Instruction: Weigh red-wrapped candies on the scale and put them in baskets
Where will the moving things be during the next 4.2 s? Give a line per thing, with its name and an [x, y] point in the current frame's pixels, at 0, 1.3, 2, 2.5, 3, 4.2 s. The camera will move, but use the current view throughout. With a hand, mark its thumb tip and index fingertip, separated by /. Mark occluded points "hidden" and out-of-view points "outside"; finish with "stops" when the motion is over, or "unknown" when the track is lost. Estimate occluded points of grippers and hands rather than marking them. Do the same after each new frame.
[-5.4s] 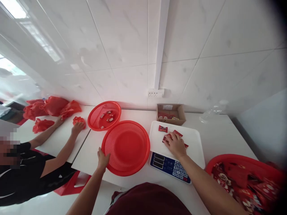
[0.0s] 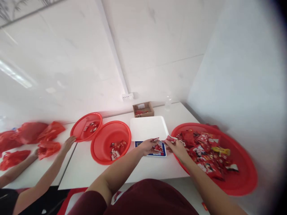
handful of red-and-white wrapped candies: [156, 145] [143, 130] stops
left hand: [160, 142]/[160, 141] [131, 111]/[131, 103] [136, 111]/[137, 107] [148, 161]/[150, 156] [146, 140]/[142, 131] [124, 152]/[130, 146]

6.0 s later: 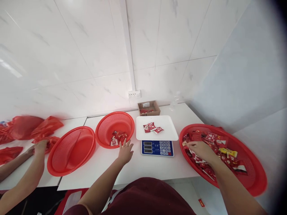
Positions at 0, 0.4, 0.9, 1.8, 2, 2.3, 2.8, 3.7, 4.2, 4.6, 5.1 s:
red plastic basket: [71, 150] [71, 150] [71, 150] [71, 150] [71, 150] [71, 150] [71, 150] [71, 150] [71, 150] [93, 150] [118, 150]
red plastic basket: [115, 130] [115, 130] [115, 130] [115, 130] [115, 130] [115, 130] [102, 121] [98, 121] [82, 124] [83, 122] [83, 122]
red candy with yellow label: [185, 144] [149, 135] [149, 135] [149, 135] [149, 135] [149, 135] [149, 135] [149, 135] [149, 135] [149, 135] [145, 125]
red-and-white wrapped candies: [197, 156] [165, 144] [148, 159] [159, 133] [159, 133] [159, 133] [159, 133] [159, 133] [159, 133] [159, 133] hidden
left hand: [132, 151]/[134, 145] [129, 156]/[132, 150] [150, 159]/[150, 163] [135, 162]/[136, 161] [132, 160]/[134, 157] [125, 152]/[126, 144] [111, 134]/[112, 131] [106, 144]/[108, 130] [97, 136]/[92, 130] unknown
right hand: [183, 143]/[182, 145] [159, 137]/[158, 137] [144, 153]/[143, 150] [189, 157]/[192, 156] [190, 163]/[191, 162] unknown

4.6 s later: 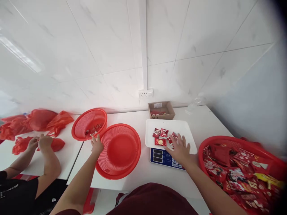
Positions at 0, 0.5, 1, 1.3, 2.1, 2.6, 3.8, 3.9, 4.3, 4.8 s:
red plastic basket: [101, 158] [126, 151] [125, 152] [125, 152] [122, 149] [119, 133] stops
handful of red-and-white wrapped candies: [164, 134] [161, 133] [153, 126] [132, 137] stops
red candy with yellow label: [160, 142] [157, 132] hidden hidden [133, 144] stops
handful of red candy packets: hidden hidden hidden hidden hidden hidden [264, 176] [244, 167] [192, 143] [178, 139]
right hand: [166, 145]/[170, 136] [161, 137]/[161, 132] [148, 127]/[148, 124] [154, 135]/[151, 129] [187, 144]/[185, 138] [233, 188]/[225, 180] [267, 176]/[284, 176] unknown

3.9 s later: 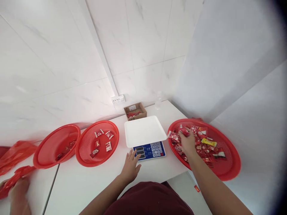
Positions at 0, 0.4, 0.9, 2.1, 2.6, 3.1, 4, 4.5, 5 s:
red plastic basket: [97, 143] [97, 143] [97, 143] [97, 143] [97, 143] [97, 143] [97, 143] [100, 162] outside
handful of red candy packets: [195, 138] [162, 133] [153, 133] [144, 133] stops
left hand: [137, 165]/[140, 156] [131, 171]/[133, 161] [130, 173]/[133, 162] [135, 166]/[138, 157] [134, 168]/[137, 159] [132, 172]/[135, 161] [119, 151]/[117, 144] [92, 168]/[85, 161] [85, 161]/[77, 160]

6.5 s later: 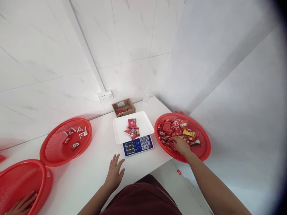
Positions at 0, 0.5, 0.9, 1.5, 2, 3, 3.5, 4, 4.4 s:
red plastic basket: [22, 191] [22, 191] [22, 191] [22, 191] [22, 191] outside [98, 173] [85, 178] [86, 169]
small red-wrapped candy: hidden [165, 129] [137, 123] hidden hidden hidden hidden hidden hidden
right hand: [175, 142]/[170, 138] [163, 131]/[161, 128] [138, 124]/[139, 119] [127, 136]/[126, 129] [141, 136]/[141, 128] [158, 143]/[159, 138] stops

